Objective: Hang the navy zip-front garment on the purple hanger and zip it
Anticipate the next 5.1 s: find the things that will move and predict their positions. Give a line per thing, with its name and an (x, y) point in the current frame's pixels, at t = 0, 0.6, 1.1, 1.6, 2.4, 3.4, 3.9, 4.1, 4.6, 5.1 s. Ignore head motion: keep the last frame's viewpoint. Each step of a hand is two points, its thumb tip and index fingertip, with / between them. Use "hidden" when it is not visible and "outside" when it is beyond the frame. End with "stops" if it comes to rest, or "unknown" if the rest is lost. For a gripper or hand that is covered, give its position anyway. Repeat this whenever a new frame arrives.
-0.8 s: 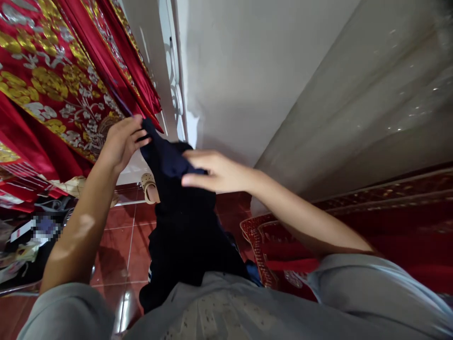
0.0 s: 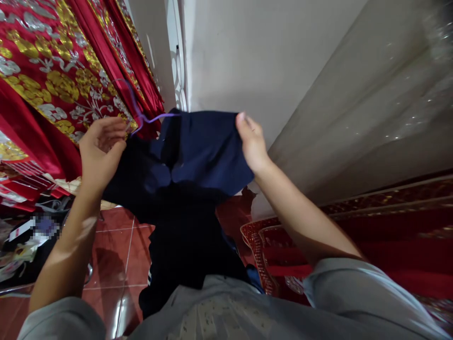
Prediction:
navy zip-front garment: (184, 162) (194, 142) (200, 148) (195, 153) (189, 150) (187, 137) (190, 138) (184, 142) (206, 151) (195, 168)
purple wire hanger: (144, 120) (183, 73) (195, 85) (191, 95) stops
left hand: (124, 145)/(122, 124) (180, 173)/(186, 154) (196, 176)/(193, 161) (194, 180)/(192, 184) (193, 198)/(191, 192) (198, 152)/(199, 139) (167, 85)/(166, 94) unknown
right hand: (240, 112)/(223, 120) (275, 90)/(251, 93) (280, 104)/(253, 114) (251, 130)/(267, 115) (195, 195)/(194, 192) (201, 104)/(204, 111) (192, 146)/(189, 150) (196, 161)/(193, 165) (187, 179)/(180, 165) (186, 141)/(186, 144)

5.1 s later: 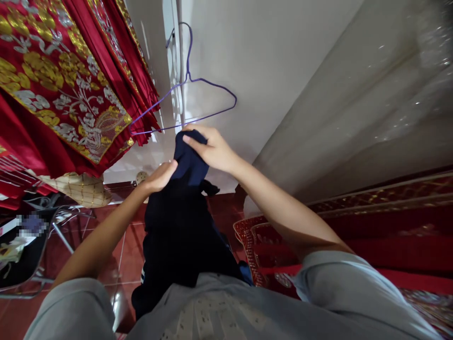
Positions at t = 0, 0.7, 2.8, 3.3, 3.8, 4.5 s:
navy zip-front garment: (190, 165) (192, 165) (193, 142) (191, 135) (135, 170) (174, 118)
purple wire hanger: (187, 93) (187, 93) (185, 78) (146, 57) (110, 131) hidden
left hand: (176, 153)/(173, 165) (151, 162)/(147, 169) (161, 91)/(162, 89) (149, 69)/(166, 73) (107, 154)/(114, 152) (157, 155)/(166, 135)
right hand: (181, 136)/(181, 139) (224, 119)/(237, 130) (258, 91)/(242, 110) (214, 143)/(204, 139) (195, 141)/(195, 115) unknown

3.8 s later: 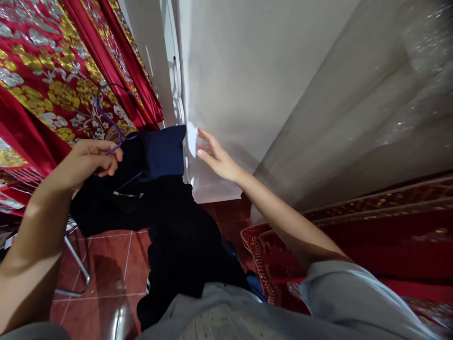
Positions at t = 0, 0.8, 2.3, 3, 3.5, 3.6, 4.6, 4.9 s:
navy zip-front garment: (142, 179) (178, 131) (191, 161) (193, 160) (192, 161) (191, 161) (185, 159) (185, 158)
purple wire hanger: (119, 144) hidden (175, 108) stops
left hand: (117, 165)/(123, 163) (162, 165)/(170, 146) (199, 210)/(196, 207) (198, 217)/(191, 219) (197, 214)/(190, 216) (196, 214)/(192, 217) (183, 212)/(181, 207) (188, 204)/(184, 192)

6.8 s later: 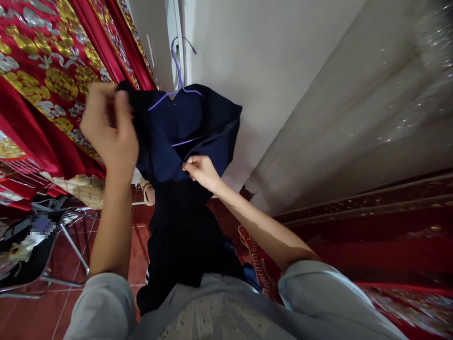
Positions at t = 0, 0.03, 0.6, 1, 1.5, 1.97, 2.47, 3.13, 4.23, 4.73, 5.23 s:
navy zip-front garment: (180, 142) (178, 142) (189, 152) (202, 160) (220, 163) (207, 184) (183, 171) (187, 169) (199, 140) (198, 119) (168, 183)
purple wire hanger: (180, 94) (180, 94) (180, 94) (180, 94) (180, 94) (180, 94) (180, 94) (192, 97) (180, 88) (159, 85) (154, 158)
left hand: (124, 97)/(130, 108) (108, 100)/(116, 110) (163, 169)/(166, 173) (197, 170)/(210, 160) (204, 177)/(222, 166) (165, 178)/(169, 178) (141, 177)/(142, 176) (155, 131)/(162, 120) (156, 110)/(154, 105) (142, 111)/(141, 104) (183, 137)/(184, 130)
right hand: (184, 163)/(186, 169) (184, 166)/(186, 172) (177, 193)/(182, 172) (217, 165)/(218, 163) (195, 193)/(211, 203) (240, 153)/(263, 166) (193, 124)/(194, 124) (212, 136)/(220, 147) unknown

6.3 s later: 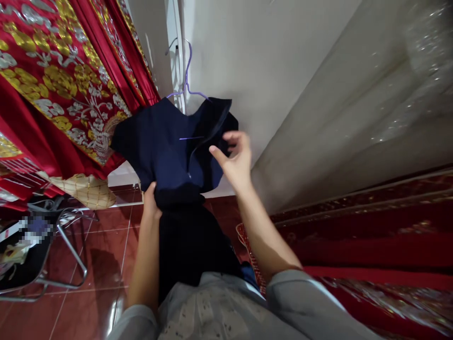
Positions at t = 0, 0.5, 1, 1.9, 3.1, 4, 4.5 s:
navy zip-front garment: hidden (180, 156) (182, 156) (189, 148) (181, 149) (213, 177) (194, 172)
right hand: (206, 152)/(217, 143) (198, 183)/(198, 191) (196, 184)/(199, 192) (196, 155)/(196, 166) (191, 162)/(196, 172) unknown

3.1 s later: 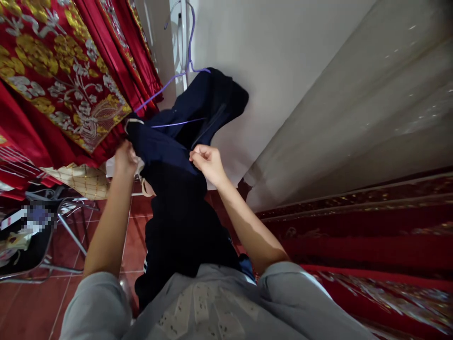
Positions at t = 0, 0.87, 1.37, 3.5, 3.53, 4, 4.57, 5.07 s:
navy zip-front garment: (180, 137) (214, 169) (194, 163) (207, 132) (207, 129) (225, 96) (165, 173) (175, 102)
purple wire hanger: (185, 80) (185, 80) (185, 80) (189, 62) (190, 61) hidden (144, 137) hidden

